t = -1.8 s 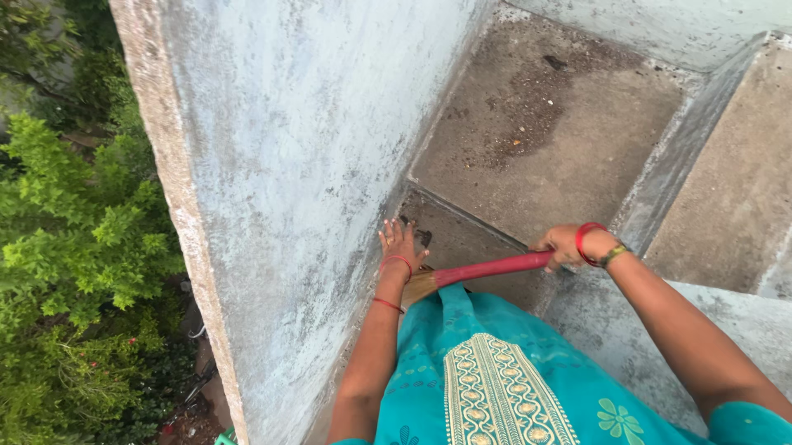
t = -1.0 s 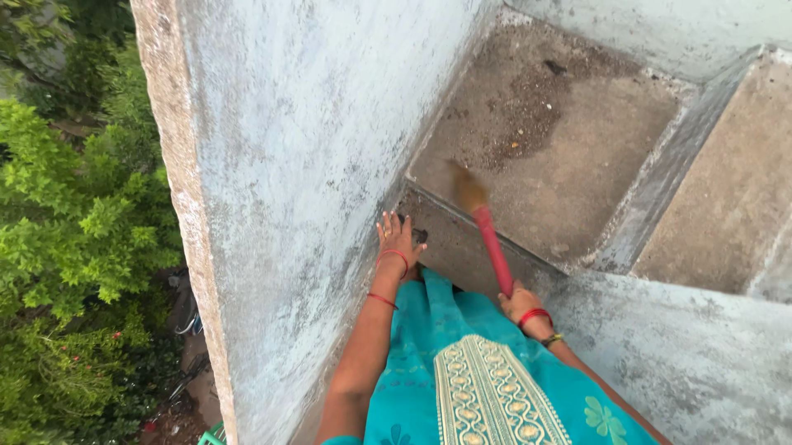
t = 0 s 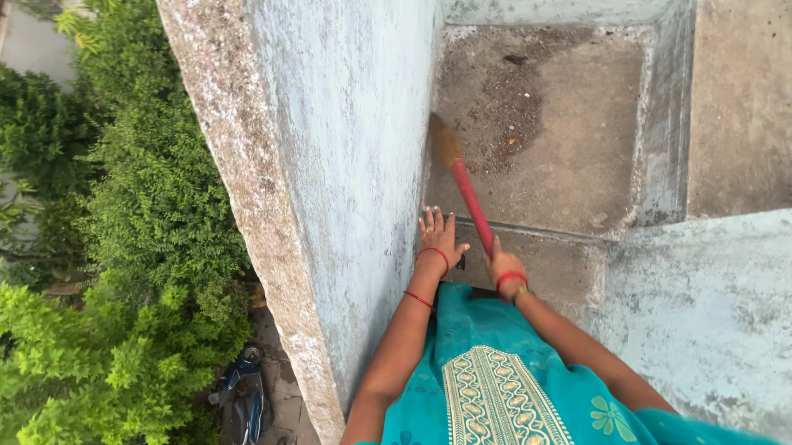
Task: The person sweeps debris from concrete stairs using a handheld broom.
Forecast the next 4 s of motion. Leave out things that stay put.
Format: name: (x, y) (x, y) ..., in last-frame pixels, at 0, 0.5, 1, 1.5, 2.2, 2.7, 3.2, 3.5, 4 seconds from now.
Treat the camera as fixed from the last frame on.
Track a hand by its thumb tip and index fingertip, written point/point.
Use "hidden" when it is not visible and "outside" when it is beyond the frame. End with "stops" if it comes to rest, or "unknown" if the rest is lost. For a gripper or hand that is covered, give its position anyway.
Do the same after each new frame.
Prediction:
grass broom with red handle: (464, 185) (460, 162) (479, 134) (478, 110) (484, 89) (468, 67) (466, 75) (459, 82) (474, 83)
left hand: (466, 247)/(449, 213) (474, 221)/(453, 189) (482, 199)/(459, 171) (480, 199)/(459, 168) (476, 192)/(453, 171) (474, 194)/(450, 176) (474, 199)/(449, 181) stops
right hand: (485, 257)/(497, 236) (487, 229)/(500, 221) (489, 195)/(498, 188) (475, 177)/(487, 171) (463, 147)/(471, 150) (462, 140)/(467, 139) (467, 139)/(475, 137) (472, 140)/(480, 138) (484, 140)/(491, 135)

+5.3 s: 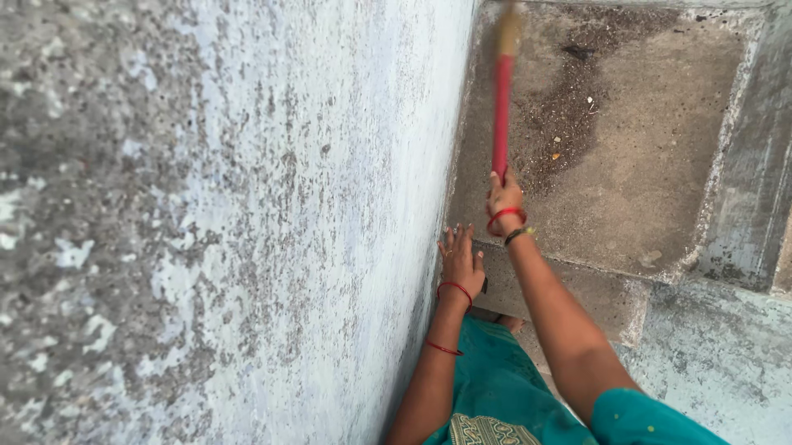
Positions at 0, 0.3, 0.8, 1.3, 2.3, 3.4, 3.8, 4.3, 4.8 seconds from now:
grass broom with red handle: (504, 87) (540, 84) (547, 83) (553, 171) (486, 168) (493, 82) (562, 93) (522, 211) (556, 247)
left hand: (478, 254)/(470, 226) (477, 254)/(470, 227) (478, 256)/(470, 228) (478, 249)/(468, 221) (487, 219)/(470, 187) (476, 219)/(458, 189) (474, 221)/(455, 190) (478, 219)/(462, 188) (487, 219)/(473, 184)
right hand: (497, 173)/(502, 168) (505, 159)/(506, 158) (500, 165)/(501, 167) (535, 246)/(534, 259) (480, 257)/(490, 246) (513, 161)/(517, 150) (557, 166)/(556, 166) (486, 301)/(491, 291) (531, 321)/(527, 325)

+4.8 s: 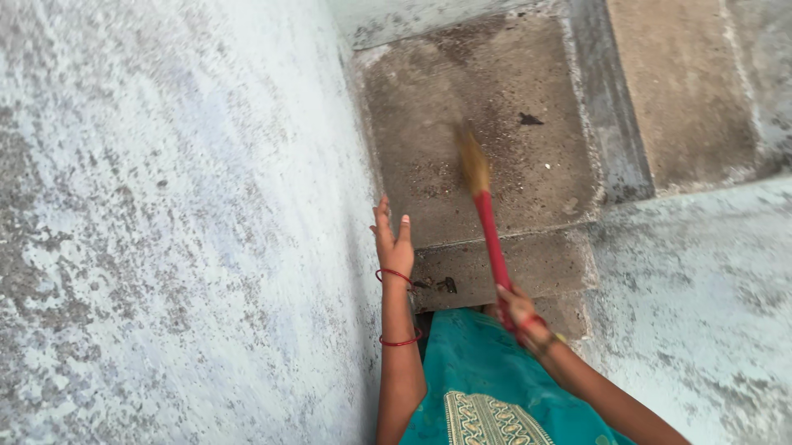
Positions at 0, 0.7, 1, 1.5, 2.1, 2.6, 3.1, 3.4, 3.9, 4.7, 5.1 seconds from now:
grass broom with red handle: (486, 216) (591, 152) (554, 198) (607, 214) (542, 313) (621, 244) (592, 276) (589, 295) (593, 267) (563, 255) (548, 278)
left hand: (406, 217)/(384, 196) (434, 210)/(415, 184) (440, 220)/(424, 193) (442, 234)/(424, 206) (443, 253)/(427, 226) (456, 255)/(440, 226) (458, 253)/(443, 224) (463, 253)/(450, 223) (467, 252)/(456, 221) (469, 257)/(460, 226) (467, 257)/(457, 227)
right hand: (497, 285)/(497, 290) (604, 222)/(617, 212) (609, 268)/(604, 243) (665, 322)/(673, 293) (654, 390)/(631, 361) (658, 334)/(663, 310) (669, 407)/(667, 375) (632, 396)/(631, 365) (586, 350)/(600, 340) (584, 352)/(597, 333) (596, 366)/(592, 342)

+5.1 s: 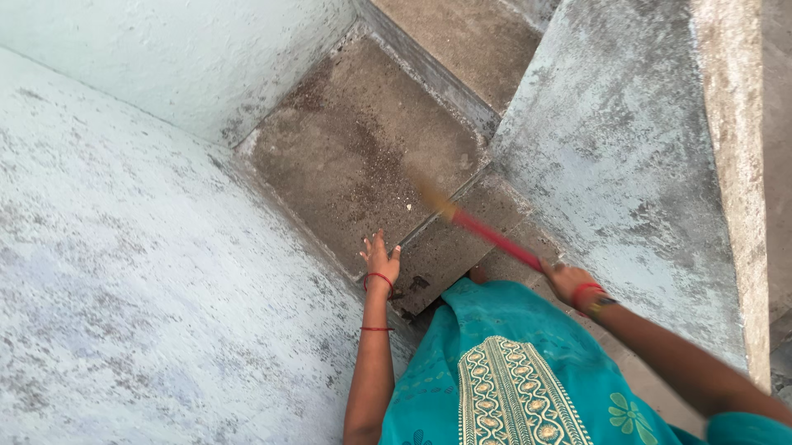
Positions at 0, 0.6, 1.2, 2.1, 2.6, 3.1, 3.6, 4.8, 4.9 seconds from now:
grass broom with red handle: (474, 226) (486, 114) (441, 100) (415, 51) (412, 140) (437, 105) (468, 103) (497, 145) (477, 154)
left hand: (398, 248)/(379, 229) (407, 249)/(383, 234) (429, 233)/(401, 221) (430, 245)/(403, 239) (431, 249)/(402, 243) (426, 252)/(398, 244) (423, 254)/(396, 244) (424, 248)/(400, 235) (426, 247)/(401, 234)
right hand: (548, 275)/(538, 257) (529, 164)/(531, 148) (487, 134)/(489, 124) (462, 80)/(459, 63) (497, 140)/(480, 128) (495, 120)/(506, 124) (515, 142)/(520, 127) (560, 188)/(556, 167) (566, 194)/(558, 173)

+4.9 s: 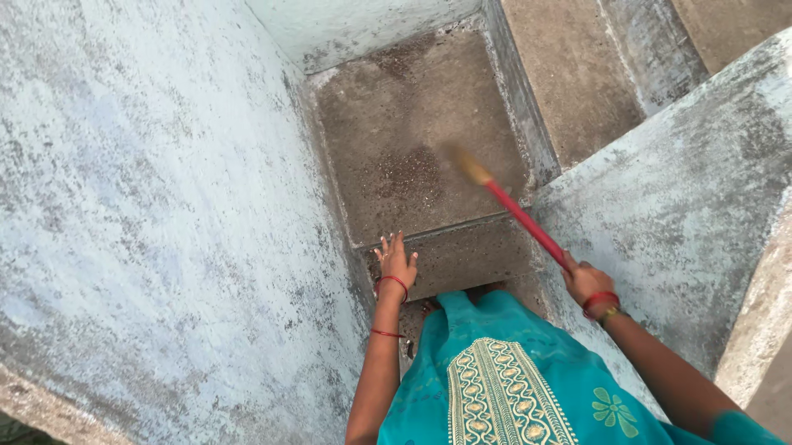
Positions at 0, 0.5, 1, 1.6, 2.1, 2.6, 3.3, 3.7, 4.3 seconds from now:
grass broom with red handle: (502, 197) (507, 167) (506, 129) (473, 199) (485, 241) (504, 267) (504, 152) (501, 123) (461, 53)
right hand: (562, 272)/(564, 251) (535, 242)/(546, 222) (534, 206)/(545, 184) (556, 265)/(549, 240) (557, 307)/(552, 281) (565, 345)/(559, 320) (541, 202)/(544, 199) (541, 200)/(552, 180) (486, 79)/(488, 83)

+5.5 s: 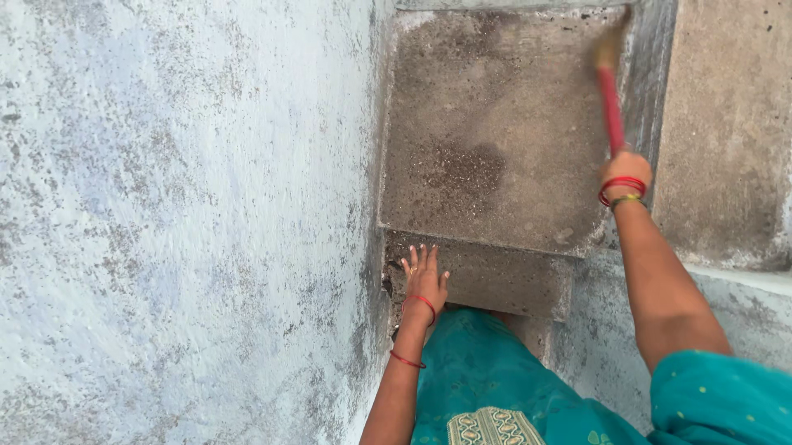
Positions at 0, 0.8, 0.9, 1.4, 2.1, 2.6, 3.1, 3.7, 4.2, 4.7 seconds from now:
grass broom with red handle: (609, 93) (578, 91) (626, 104) (576, 136) (546, 180) (537, 120) (636, 184) (582, 224) (520, 236) (419, 199)
left hand: (445, 274)/(433, 246) (445, 276)/(432, 248) (445, 276)/(432, 248) (444, 280)/(432, 251) (444, 282)/(432, 254) (437, 288)/(428, 260) (434, 288)/(423, 260) (431, 285)/(421, 257) (424, 280)/(412, 252) (415, 290)/(399, 263)
right hand: (611, 154)/(620, 151) (608, 185)/(621, 166) (608, 178)/(626, 173) (617, 235)/(630, 209) (617, 285)/(621, 256) (579, 188)/(582, 175) (639, 264)/(651, 257) (613, 345)/(626, 323) (565, 344)/(579, 318) (465, 262)/(473, 251)

